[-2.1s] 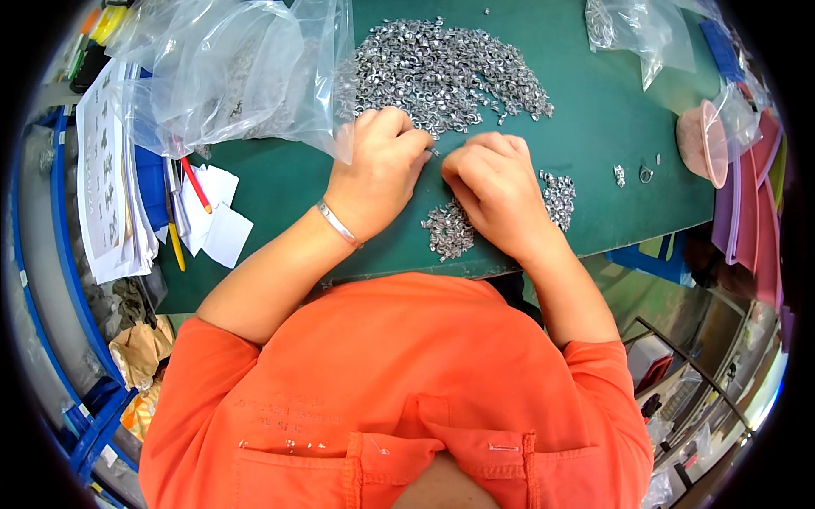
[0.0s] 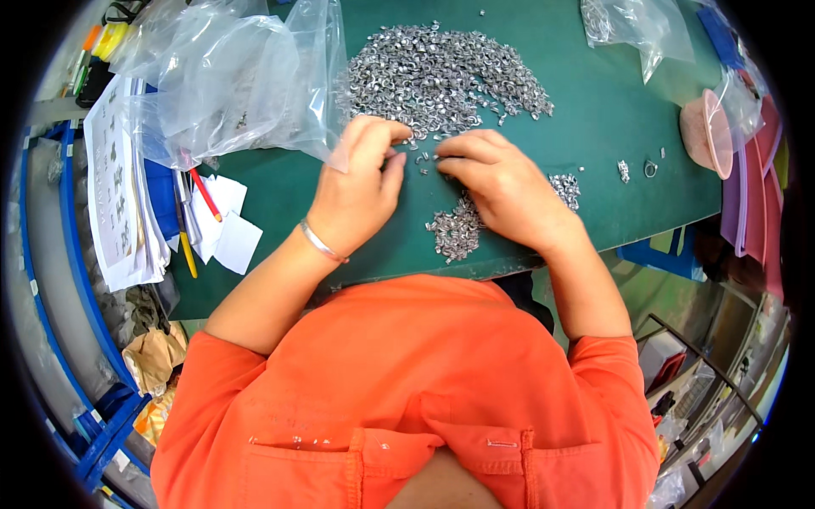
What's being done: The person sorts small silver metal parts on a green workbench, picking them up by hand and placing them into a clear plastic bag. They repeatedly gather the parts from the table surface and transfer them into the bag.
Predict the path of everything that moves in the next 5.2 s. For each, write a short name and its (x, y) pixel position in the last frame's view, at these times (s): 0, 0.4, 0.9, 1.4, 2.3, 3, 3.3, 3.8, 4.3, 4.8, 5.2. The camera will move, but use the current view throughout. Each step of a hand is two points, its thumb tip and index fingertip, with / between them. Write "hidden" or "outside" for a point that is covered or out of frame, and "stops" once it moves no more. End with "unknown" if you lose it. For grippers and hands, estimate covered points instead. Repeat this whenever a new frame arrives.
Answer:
clear plastic bag: hidden hidden hidden hidden hidden (197, 20) (197, 20) (197, 20) (197, 20) (198, 24) outside
left hand: (400, 157)/(408, 134) (430, 158)/(443, 137) (446, 157)/(449, 152) (439, 173)/(445, 168) (354, 449)/(353, 442) (193, 498)/(183, 496) (171, 361)/(158, 348) (150, 110)/(144, 102) (189, 45)/(184, 40) stops
right hand: (471, 177)/(446, 162) (512, 181)/(490, 161) (523, 172)/(512, 157) (524, 158)/(518, 145) (522, 167)/(527, 161) (317, 33)/(307, 25) (235, 23)/(237, 16) (166, 0)/(156, 4) outside (239, 1)/outside outside

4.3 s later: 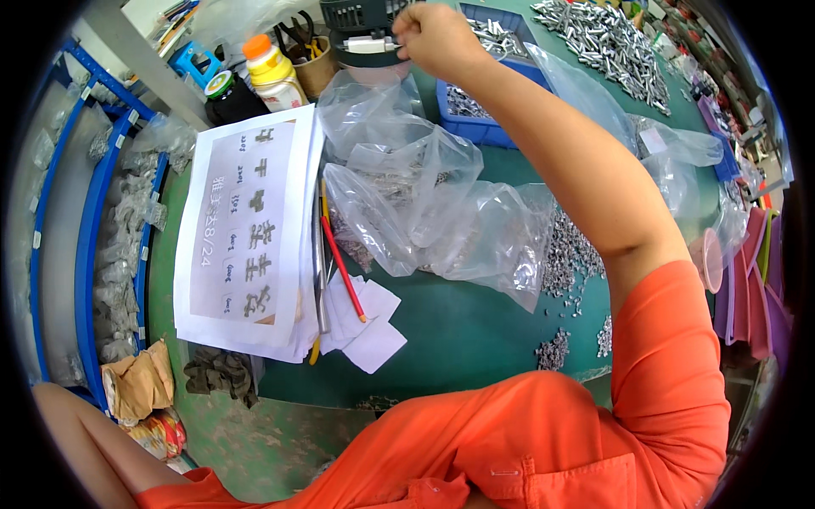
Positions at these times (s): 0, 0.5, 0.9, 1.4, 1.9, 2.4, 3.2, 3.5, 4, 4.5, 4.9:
clear plastic bag: (363, 107) (353, 111) (371, 59) (658, 231) (721, 358) (683, 381) (602, 400) (586, 411) (589, 388) (595, 381) (594, 382)
small pile of shiny silver metal parts: (605, 336) (605, 336) (605, 336) (605, 336) (605, 336) (605, 336) (605, 336) (605, 336) (604, 325) (617, 328) (633, 311)
left hand: (341, 127)/(336, 118) (342, 128)/(339, 118) (341, 126)/(337, 116) (380, 180)/(380, 151) (651, 432)/(668, 406) (661, 392)/(672, 383) (605, 385)/(607, 377) (556, 423)/(561, 413) (559, 398)/(564, 392) (565, 399)/(571, 396) (565, 401)/(568, 398)
right hand: (397, 49)/(387, 46) (388, 107)/(391, 101) (425, 39)/(424, 39) (716, 226)/(709, 210) (734, 395)/(736, 387) (657, 416)/(673, 413) (589, 418)/(595, 409) (584, 430)/(586, 426) (579, 324)/(591, 309) (600, 304)/(611, 319) (648, 272)/(644, 286)

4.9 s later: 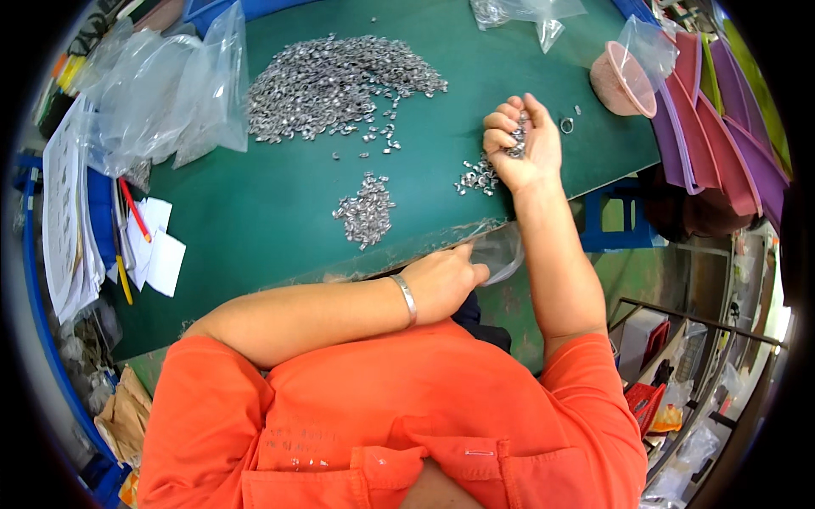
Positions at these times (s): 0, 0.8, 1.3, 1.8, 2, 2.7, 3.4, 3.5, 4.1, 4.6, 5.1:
clear plastic bag: (497, 253) (489, 262) (487, 265) (478, 269) (479, 269) (486, 266) (492, 265) (491, 268) (482, 272) (485, 271) (504, 261)
small pile of shiny silver metal parts: (514, 140) (513, 143) (510, 146) (517, 239) (507, 255) hidden hidden hidden hidden hidden hidden
left hand: (462, 287)/(468, 283) (461, 298)/(461, 295) (455, 294)/(462, 291) (455, 299)/(460, 297) (457, 299)/(461, 295) (458, 295)/(463, 290) (453, 300)/(459, 296) (453, 301)/(457, 298) (458, 297)/(463, 294) (461, 296)/(472, 293) (463, 304)/(470, 294)
right hand: (524, 88)/(521, 106) (542, 112)/(522, 90) (542, 114)/(523, 94) (552, 182)/(535, 231) (546, 213)/(513, 256) (504, 184)/(506, 158) (481, 154)/(471, 133) (464, 169)/(449, 155) (477, 257)/(459, 243) (479, 248)/(464, 238) (415, 158)/(401, 149)

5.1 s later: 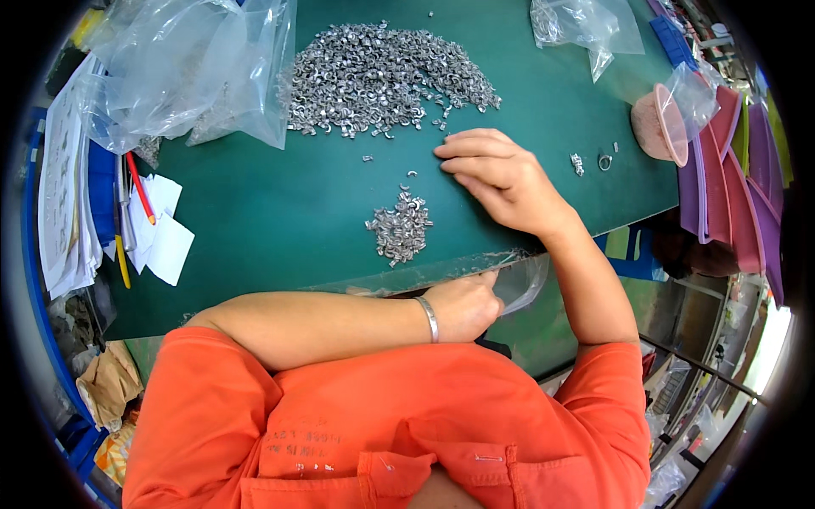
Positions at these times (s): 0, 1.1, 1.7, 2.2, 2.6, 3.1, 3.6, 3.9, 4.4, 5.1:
clear plastic bag: (520, 282) (561, 269) (523, 50) (527, 52) stops
clear plastic bag: hidden hidden (91, 32) (91, 32) (134, 24) (109, 40) hidden hidden hidden (624, 400)
left hand: (475, 321)/(482, 311) (533, 307)/(561, 258) (111, 62)/(76, 57) (175, 111)/(178, 108) (192, 126)/(193, 120) (189, 126)/(192, 120) (157, 68)/(149, 34) outside (523, 205)/(464, 127) (471, 193)/(479, 173)
right hand: (458, 172)/(446, 160) (583, 281)/(594, 272) outside outside (226, 10)/(236, 3) (193, 16)/(190, 20) unknown

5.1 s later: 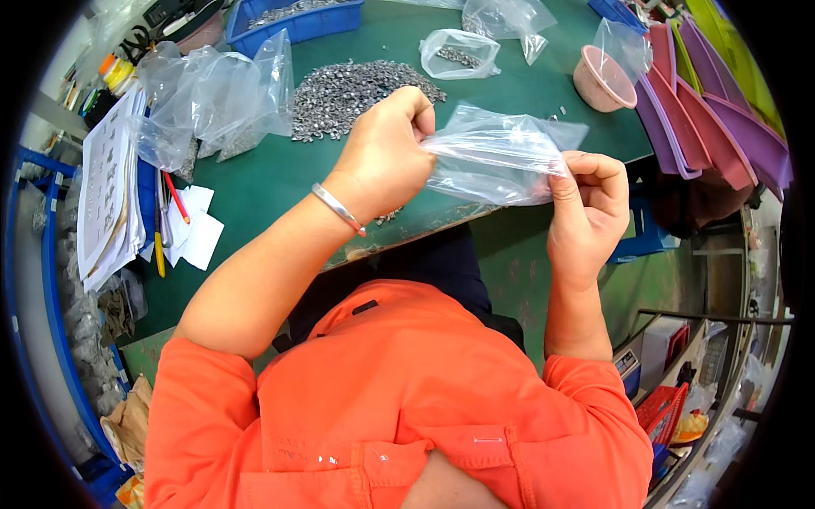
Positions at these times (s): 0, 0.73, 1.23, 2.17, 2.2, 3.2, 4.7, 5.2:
clear plastic bag: (499, 155) (455, 265) (432, 269) (441, 267) (441, 268) (440, 280) (444, 266) (436, 277)
small pile of grey metal clips: (386, 214) (386, 214) (378, 197) (432, 195) (432, 204) (434, 276) (431, 275) (431, 284)
left hand: (421, 150)/(421, 133) (430, 319)/(432, 309) (403, 301)/(402, 292) (394, 295)/(401, 293) (394, 296)/(400, 294) (397, 297)/(408, 295) (395, 292)/(406, 290) (388, 302)/(394, 300)
right hand: (547, 167)/(573, 151) (473, 317)/(461, 305) (365, 214)/(359, 175) (410, 135)/(429, 173) (409, 143)/(432, 184) (444, 255)/(418, 259) (505, 241)/(498, 232) (397, 246)/(382, 248)

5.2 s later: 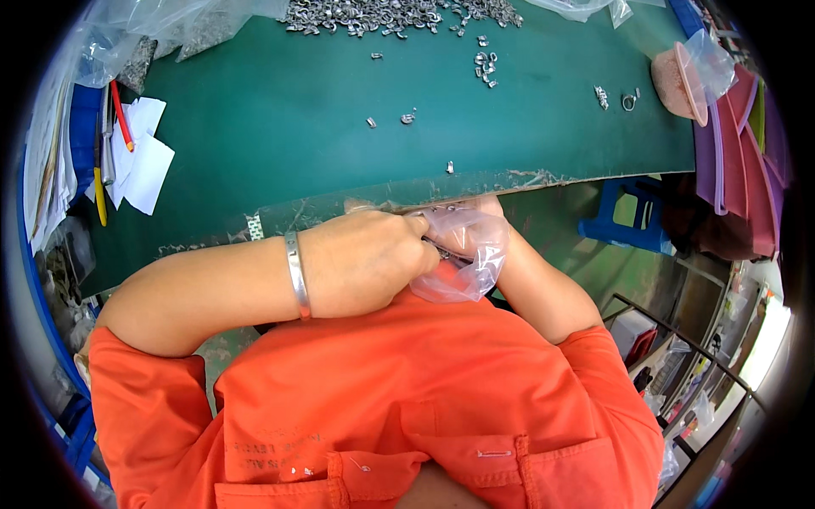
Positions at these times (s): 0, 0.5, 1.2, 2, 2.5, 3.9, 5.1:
clear plastic bag: (461, 253) (463, 265) (464, 273) (454, 248) (465, 240) stops
small pile of grey metal clips: (448, 255) (449, 268) (453, 271) (447, 246) stops
left hand: (391, 273)/(400, 272) (399, 286)/(409, 281) (403, 296)/(414, 290) (411, 270)/(426, 271) (414, 273)/(418, 267) (414, 278)/(426, 271) (413, 275)/(421, 273)
right hand: (411, 195)/(389, 192) (466, 200)/(432, 203) (452, 231)/(436, 225) (463, 185)/(455, 171) (491, 133)/(488, 127) (490, 130)/(487, 116) (427, 163)/(402, 150)

